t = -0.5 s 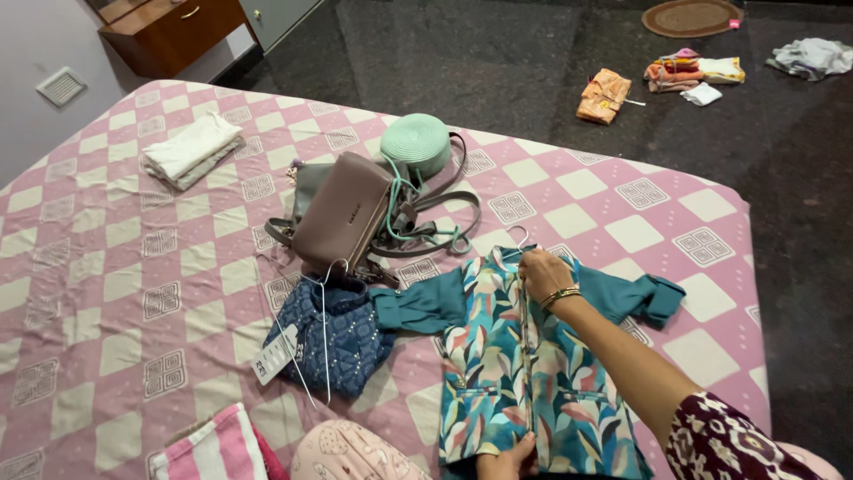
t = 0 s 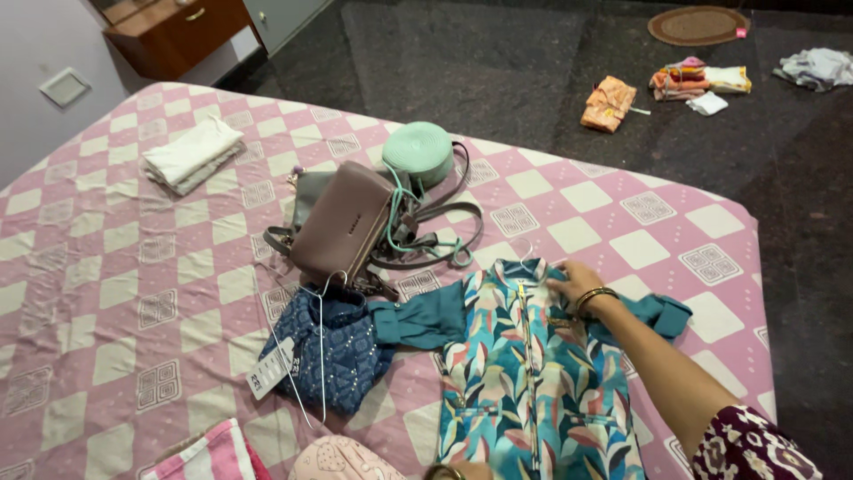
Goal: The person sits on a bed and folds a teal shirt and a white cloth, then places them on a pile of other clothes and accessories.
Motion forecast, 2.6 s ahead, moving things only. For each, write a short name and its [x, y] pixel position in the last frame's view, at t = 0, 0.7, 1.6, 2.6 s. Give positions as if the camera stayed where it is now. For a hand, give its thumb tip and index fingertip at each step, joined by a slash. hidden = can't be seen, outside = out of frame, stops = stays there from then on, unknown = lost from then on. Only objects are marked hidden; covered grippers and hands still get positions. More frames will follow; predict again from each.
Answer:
teal leaf-patterned shirt on hanger: [533, 373] [576, 407] outside outside
left hand: outside/[493, 468] [614, 231]/[592, 231] unknown
right hand: [549, 281]/[558, 270] [635, 285]/[635, 261] outside unknown

